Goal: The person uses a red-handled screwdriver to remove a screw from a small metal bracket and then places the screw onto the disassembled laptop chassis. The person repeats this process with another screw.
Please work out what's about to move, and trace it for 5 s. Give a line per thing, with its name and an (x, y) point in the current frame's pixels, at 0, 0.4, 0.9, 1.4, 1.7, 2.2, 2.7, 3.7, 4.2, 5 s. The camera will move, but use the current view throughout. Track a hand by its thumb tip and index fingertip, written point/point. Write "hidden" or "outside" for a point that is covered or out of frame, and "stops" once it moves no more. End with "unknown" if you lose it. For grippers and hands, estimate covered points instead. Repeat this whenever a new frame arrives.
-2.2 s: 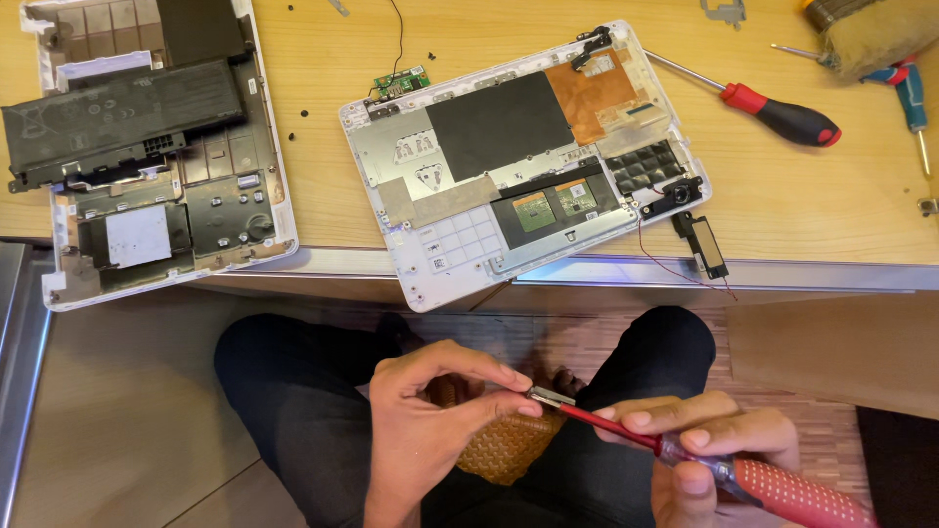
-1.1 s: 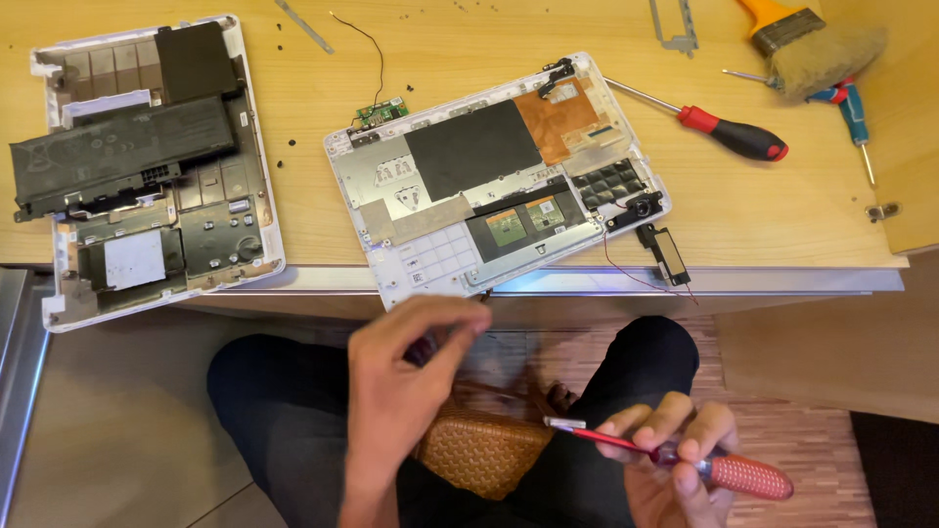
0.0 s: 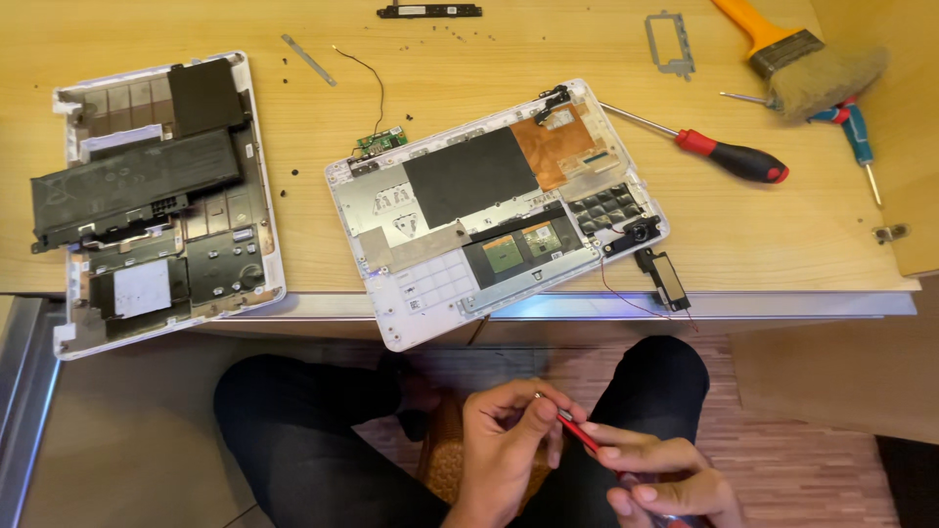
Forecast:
red-handled tester screwdriver: (634, 481) (606, 451) (559, 225) (542, 219) (549, 213) (558, 235) (684, 429) (692, 469) (727, 448) (663, 467)
small silver metal bar: (562, 412) (527, 335) (479, 228) (468, 225) (473, 222) (480, 235) (556, 396) (582, 433) (615, 416) (514, 422)
left hand: (552, 401)/(569, 411) (509, 385)/(523, 385) (507, 389)/(526, 375) (470, 371)/(483, 362) (467, 371)/(478, 365) (465, 377)/(473, 371) (528, 405)/(550, 377) (576, 437)/(564, 425) (504, 396)/(508, 403) (495, 428)/(483, 405)
right hand: (623, 498)/(639, 492) (604, 484)/(602, 424) (556, 205)/(554, 214) (541, 199)/(536, 217) (549, 195)/(536, 217) (559, 220)/(550, 228) (690, 425)/(690, 416) (719, 478)/(709, 464) (764, 462)/(742, 445) (671, 483)/(645, 453)

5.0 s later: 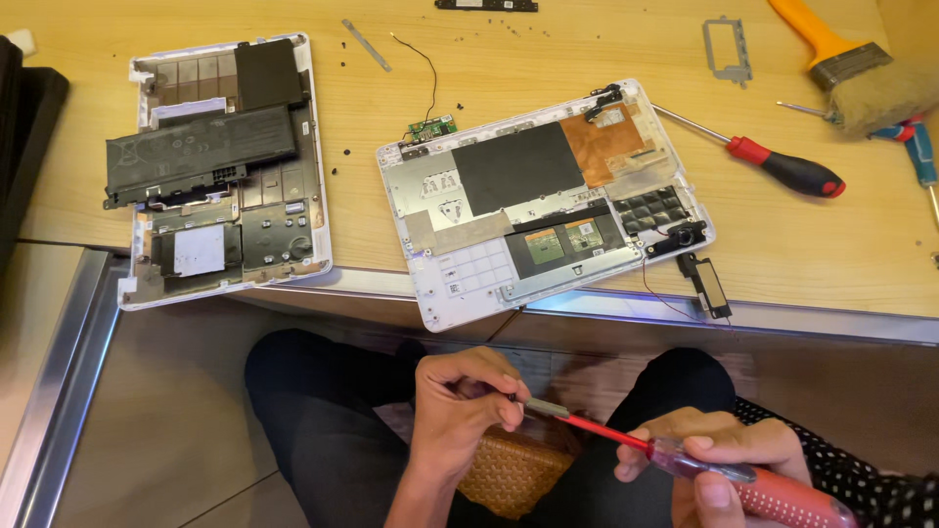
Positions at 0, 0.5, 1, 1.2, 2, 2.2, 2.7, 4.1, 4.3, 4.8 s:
red-handled tester screwdriver: (697, 465) (696, 472) (676, 471) (684, 473) (692, 467) (688, 469) (675, 466) (688, 452) (703, 442) (643, 473)
small silver metal bar: (546, 408) (553, 415) (551, 435) (557, 435) (570, 423) (570, 421) (616, 437) (642, 431) (657, 416) (598, 449)
left hand: (525, 413)/(513, 390) (521, 411)/(513, 390) (535, 425)/(517, 408) (541, 427)/(529, 410) (558, 418)/(556, 407) (560, 417)/(555, 405) (580, 405)/(578, 395) (530, 236)/(532, 228) (524, 228)/(542, 193) (591, 464)/(609, 427)
right hand: (705, 483)/(680, 449) (714, 482)/(705, 456) (696, 485)/(685, 463) (702, 483)/(694, 464) (700, 473)/(699, 456) (690, 471)/(693, 457) (669, 466)/(672, 457) (660, 457)/(689, 449) (673, 440)/(702, 439) (719, 497)/(638, 467)

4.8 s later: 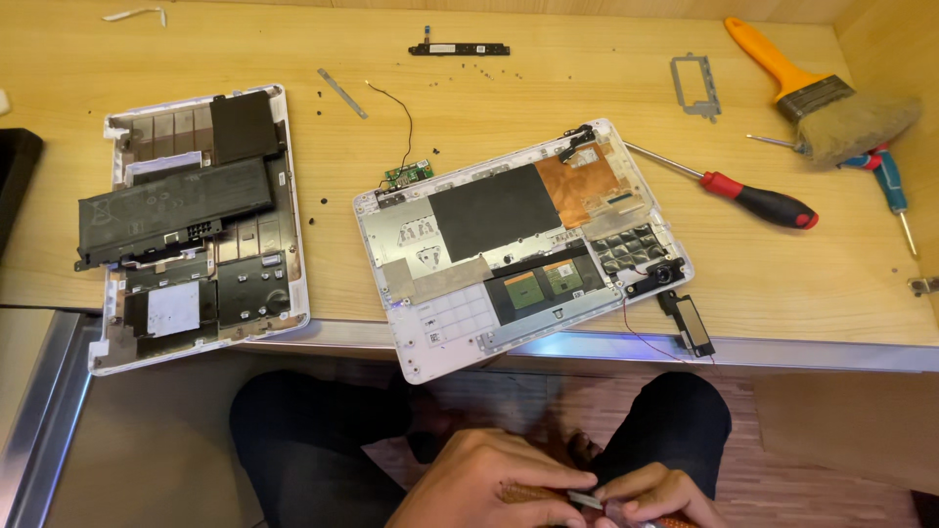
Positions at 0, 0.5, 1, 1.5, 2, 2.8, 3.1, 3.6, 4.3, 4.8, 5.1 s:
red-handled tester screwdriver: (634, 521) (618, 507) (646, 525) outside (654, 492) (679, 498) (713, 486) (694, 473) (679, 467) stops
small silver metal bar: (585, 500) (557, 475) (545, 469) (559, 499) (549, 452) (574, 459) (614, 454) (606, 453) (600, 457) (602, 463) (604, 454)
left hand: (575, 523)/(594, 480) (557, 483)/(556, 470) (540, 478)/(538, 463) (551, 504)/(556, 489) (536, 458)/(540, 446) (557, 465)/(564, 464) (493, 309)/(491, 298) (497, 256)/(501, 254) (518, 271)/(519, 263) (516, 270)/(516, 269) (506, 281)/(515, 246)
right hand: outside/(628, 515) (561, 481)/(586, 480) (598, 501)/(629, 516) (615, 522)/outside outside/(676, 485) (707, 524)/(703, 490) (757, 508)/(729, 476) (741, 487)/(710, 462) (721, 474)/(693, 458) (718, 476)/(692, 462) (712, 471)/(695, 457)

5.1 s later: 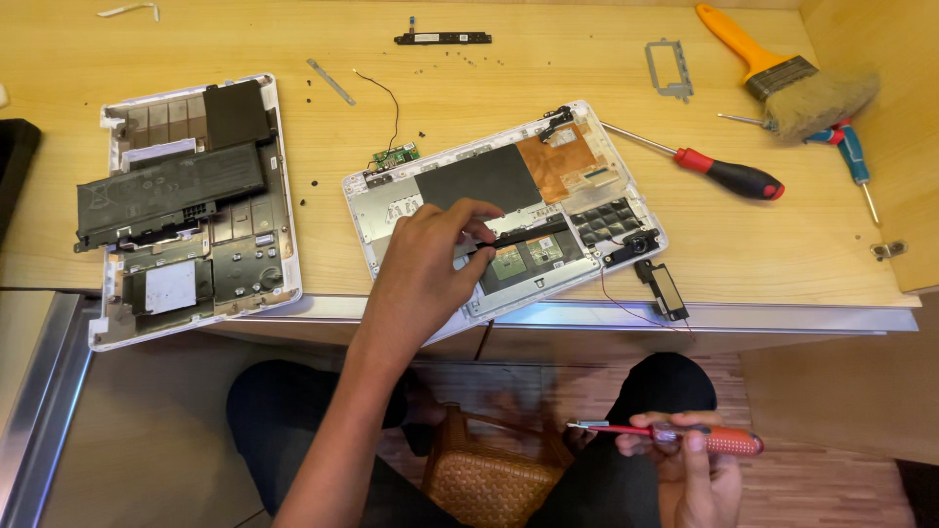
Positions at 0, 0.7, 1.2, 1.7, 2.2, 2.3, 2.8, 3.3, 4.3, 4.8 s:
red-handled tester screwdriver: (665, 434) (640, 260) (596, 246) (603, 252) (704, 433) (692, 439) (677, 424) (677, 429) (772, 431) (758, 436)
small silver metal bar: (591, 424) (527, 243) (514, 234) (512, 238) (566, 352) (580, 381) (579, 385) (581, 384) (655, 384) (646, 376)
left hand: (491, 253)/(499, 220) (505, 252)/(507, 209) (501, 258)/(502, 216) (501, 263)/(499, 230) (572, 379)/(576, 374) (572, 380)/(570, 377) (565, 373)/(567, 374) (565, 373)/(563, 370) (648, 381)/(647, 367) (627, 362)/(633, 362)
right hand: (693, 434)/(678, 423) (657, 248)/(655, 248) (605, 233)/(605, 238) (622, 240)/(620, 244) (722, 442)/(713, 418) (709, 452)/(698, 428) (712, 437)/(699, 417) (708, 444)/(703, 424) (800, 447)/(797, 425) (779, 450)/(779, 432)

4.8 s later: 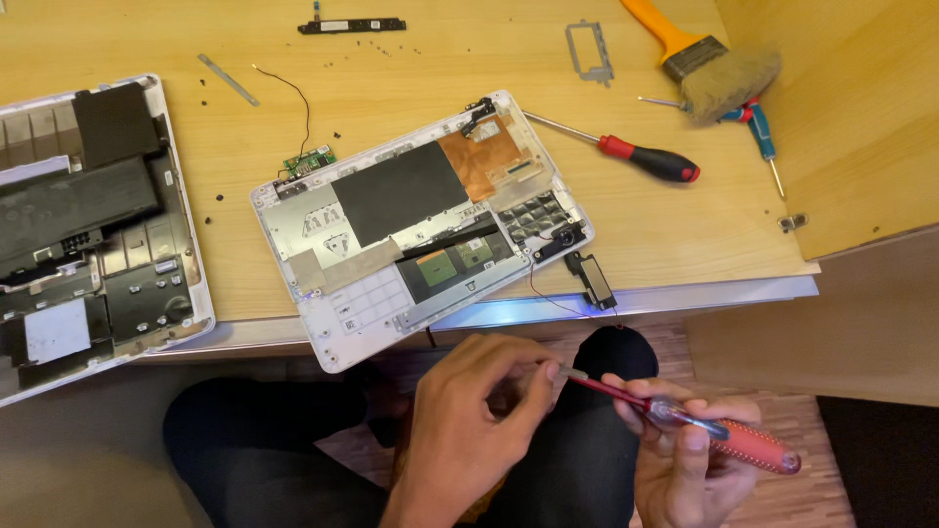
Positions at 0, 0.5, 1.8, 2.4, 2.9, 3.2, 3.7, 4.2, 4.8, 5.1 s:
red-handled tester screwdriver: (678, 417) (638, 424) (632, 407) (635, 445) (642, 421) (598, 443) (614, 452) (615, 450) (611, 468) (615, 476)
small silver metal bar: (574, 373) (537, 367) (523, 376) (509, 387) (522, 378) (481, 405) (490, 401) (493, 404) (484, 433) (490, 431)
tiny black screw: hidden hidden hidden (463, 366) (459, 386) (456, 399) (457, 398) (467, 405) (455, 432) (464, 427)
left hand: (551, 365)/(556, 364) (513, 356)/(518, 365) (427, 357)/(456, 391) (456, 365)/(470, 354) (474, 405)/(458, 395) (459, 409)/(448, 395) (457, 407)/(449, 400) (481, 418)/(460, 404) (470, 454)/(444, 442) (474, 440)/(444, 433)
right hand: (695, 429)/(696, 410) (653, 430)/(665, 419) (665, 413)/(658, 397) (655, 456)/(665, 429) (673, 430)/(673, 411) (620, 451)/(623, 433) (639, 467)/(645, 437) (642, 461)/(643, 435) (640, 480)/(639, 447) (646, 490)/(644, 458)

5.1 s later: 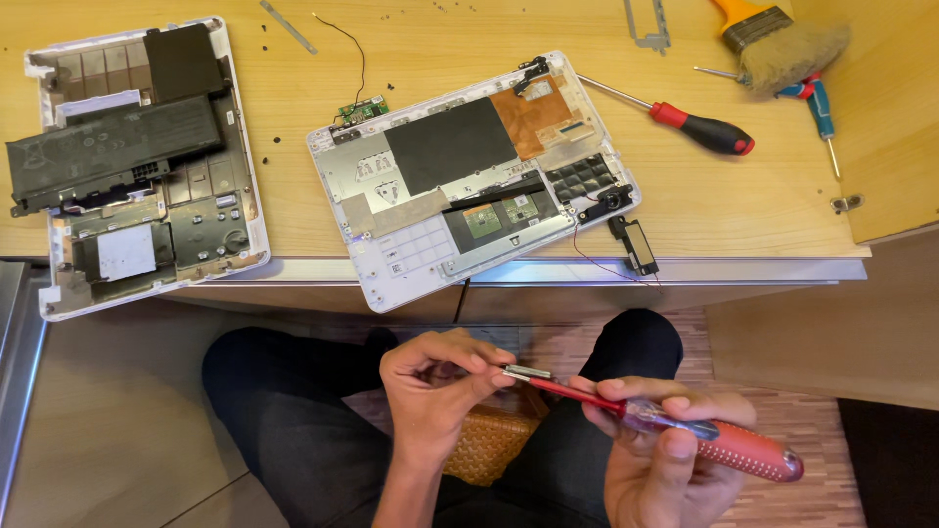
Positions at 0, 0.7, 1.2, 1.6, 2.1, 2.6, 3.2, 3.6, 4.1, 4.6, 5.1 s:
small silver metal bar: (528, 371) (546, 390) (535, 382) (516, 379) (523, 380) (529, 368) (536, 378) (531, 384) (522, 385) (548, 384) (517, 382)
tiny black screw: (502, 367) (493, 375) (488, 381) (490, 378) (493, 377) (500, 365) (508, 378) (502, 384) (496, 383) (462, 360) (482, 381)
left hand: (511, 379)/(482, 371) (482, 367)/(472, 363) (492, 395)/(465, 371) (504, 394)/(471, 371) (502, 391)/(477, 360) (508, 375)/(473, 364) (514, 398)/(490, 363) (503, 390)/(476, 364) (495, 385)/(465, 376) (461, 360)/(429, 356) (480, 381)/(443, 369)
right hand: (684, 430)/(680, 406) (704, 431)/(691, 409) (692, 452)/(690, 426) (667, 442)/(667, 418) (670, 440)/(673, 411) (674, 415)/(670, 394) (686, 411)/(676, 395) (680, 414)/(670, 394) (667, 426)/(667, 404) (698, 444)/(699, 426) (659, 437)/(661, 420)

